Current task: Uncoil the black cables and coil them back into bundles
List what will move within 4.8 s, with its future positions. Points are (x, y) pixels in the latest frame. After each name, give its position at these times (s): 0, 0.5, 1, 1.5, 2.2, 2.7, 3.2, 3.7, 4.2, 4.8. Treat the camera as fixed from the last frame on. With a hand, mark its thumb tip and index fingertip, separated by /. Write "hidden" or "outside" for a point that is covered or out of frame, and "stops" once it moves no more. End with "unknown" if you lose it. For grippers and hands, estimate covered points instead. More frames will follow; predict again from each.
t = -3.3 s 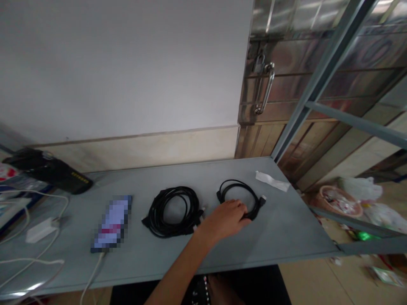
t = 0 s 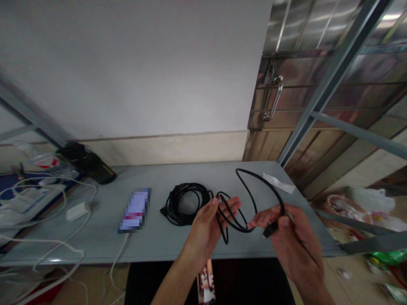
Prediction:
black cable: (245, 212) (219, 205) (180, 185) (185, 199) (188, 196) (194, 197) (210, 185) stops
black cable: (187, 204) (187, 204) (187, 204) (187, 204) (187, 204) (194, 201) (211, 190) stops
left hand: (221, 198)/(226, 202) (221, 200)/(226, 192) (191, 210)/(203, 194) (196, 224)/(196, 207) (200, 221)/(191, 214) (194, 206)/(187, 187) (202, 181)/(200, 174) (160, 171)/(166, 171) stops
right hand: (286, 218)/(273, 213) (228, 239)/(218, 236) (209, 169)/(201, 172) (197, 192)/(194, 187) (191, 209)/(196, 213) (193, 202)/(205, 207) (219, 171)/(217, 173) (231, 163)/(232, 173) (234, 163)/(236, 174) (233, 163)/(235, 174)

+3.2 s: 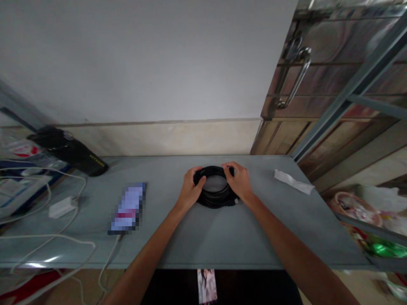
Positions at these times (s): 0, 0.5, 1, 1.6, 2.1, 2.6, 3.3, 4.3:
black cable: (214, 182) (217, 180) (217, 180) (217, 180) (217, 180) (217, 180) (219, 182) (246, 177)
black cable: (215, 188) (218, 187) (218, 187) (218, 187) (218, 187) (218, 187) (217, 187) (243, 182)
left hand: (205, 177)/(203, 169) (156, 165)/(164, 165) (154, 169)/(162, 167) (155, 168)/(162, 167) (154, 168)/(162, 167) (154, 169)/(162, 167) (155, 168)/(163, 168) (157, 169)/(165, 168)
right hand: (225, 166)/(222, 168) (241, 158)/(240, 169) (245, 158)/(245, 170) (243, 158)/(245, 171) (243, 158)/(244, 171) (243, 158)/(244, 171) (202, 217)/(210, 196) (251, 176)/(253, 182)

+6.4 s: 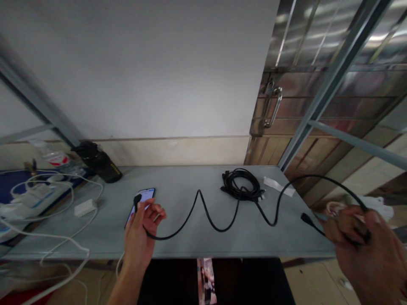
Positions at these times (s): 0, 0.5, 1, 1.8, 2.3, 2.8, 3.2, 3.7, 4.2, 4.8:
black cable: (232, 220) (205, 209) (203, 207) (201, 207) (201, 205) (196, 203) stops
black cable: hidden hidden hidden hidden hidden hidden hidden (242, 182) (245, 179) (271, 168)
left hand: (146, 201)/(155, 201) (189, 191)/(194, 192) (189, 191)/(188, 194) (187, 201)/(182, 193) (207, 222)/(209, 217) (202, 217)/(204, 216) (199, 216)/(199, 207) (195, 213)/(195, 207) (192, 211)/(192, 207) (193, 219)/(193, 214)
right hand: (362, 209)/(345, 217) (220, 219)/(213, 220) (191, 240)/(200, 231) (214, 219)/(209, 219) (215, 219)/(209, 218) (215, 213)/(212, 205) (234, 193)/(236, 186) (237, 191)/(238, 193) (242, 186)/(244, 190) (287, 174)/(278, 185)

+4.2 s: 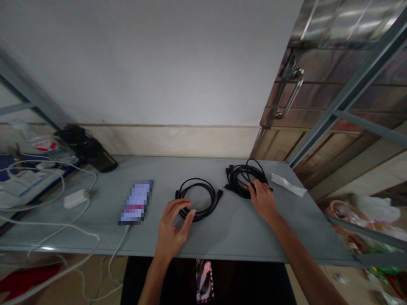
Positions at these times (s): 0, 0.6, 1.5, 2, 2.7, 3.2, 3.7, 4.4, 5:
black cable: (251, 175) (303, 170) (234, 221) (238, 221) (241, 242) (257, 233) (258, 227) (210, 218) (193, 197)
left hand: (192, 210)/(192, 206) (192, 221)/(192, 215) (247, 284)/(255, 278) (248, 277)/(261, 274) (216, 226)/(221, 217) (172, 217)/(183, 207) (197, 218)/(210, 210) (190, 197)/(200, 198) (179, 198)/(175, 195)
right hand: (248, 183)/(249, 188) (326, 180)/(304, 191) unknown

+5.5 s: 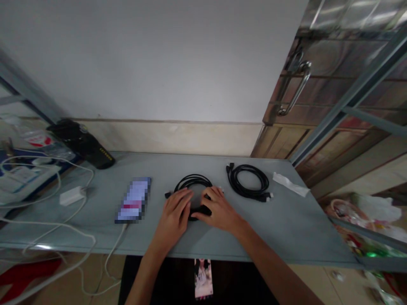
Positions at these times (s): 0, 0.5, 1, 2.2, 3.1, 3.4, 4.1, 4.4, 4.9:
black cable: (249, 181) (249, 181) (249, 181) (255, 176) (235, 220) (223, 237) (247, 238) (246, 238) (246, 233)
left hand: (188, 205)/(194, 193) (195, 219)/(199, 210) (197, 213)/(197, 204) (193, 209)/(193, 201) (231, 254)/(231, 230) (227, 236)/(230, 240) (139, 249)/(148, 231) (141, 252)/(149, 232) (163, 244)/(177, 228)
right hand: (192, 218)/(199, 209) (194, 215)/(203, 204) (235, 193)/(236, 184) (255, 183)/(254, 185) (246, 249)/(240, 232) (241, 264)/(228, 247) (385, 254)/(363, 252) (379, 249)/(359, 250) (336, 245)/(314, 235)

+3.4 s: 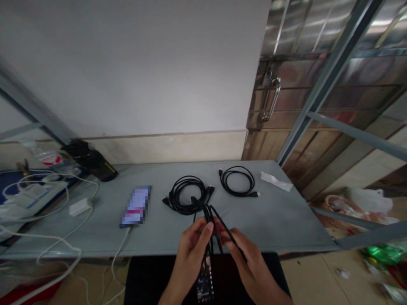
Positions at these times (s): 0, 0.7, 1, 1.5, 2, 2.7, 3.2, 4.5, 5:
black cable: (213, 227) (231, 224) (231, 224) (232, 222) (210, 226) (184, 202) (188, 195) stops
left hand: (214, 223)/(219, 228) (144, 236)/(151, 226) (145, 238)/(151, 226) (163, 233)/(175, 223) (198, 215)/(204, 209) (164, 187)/(168, 198) (178, 196)/(171, 189) (197, 209)/(195, 203) (195, 207)/(193, 204)
right hand: (228, 247)/(218, 235) (337, 226)/(327, 229) (335, 223)/(324, 228) (303, 225)/(290, 220) (228, 244)/(214, 236) (184, 223)/(188, 221) (206, 201)/(199, 204) (223, 185)/(227, 181) (225, 183)/(227, 182)

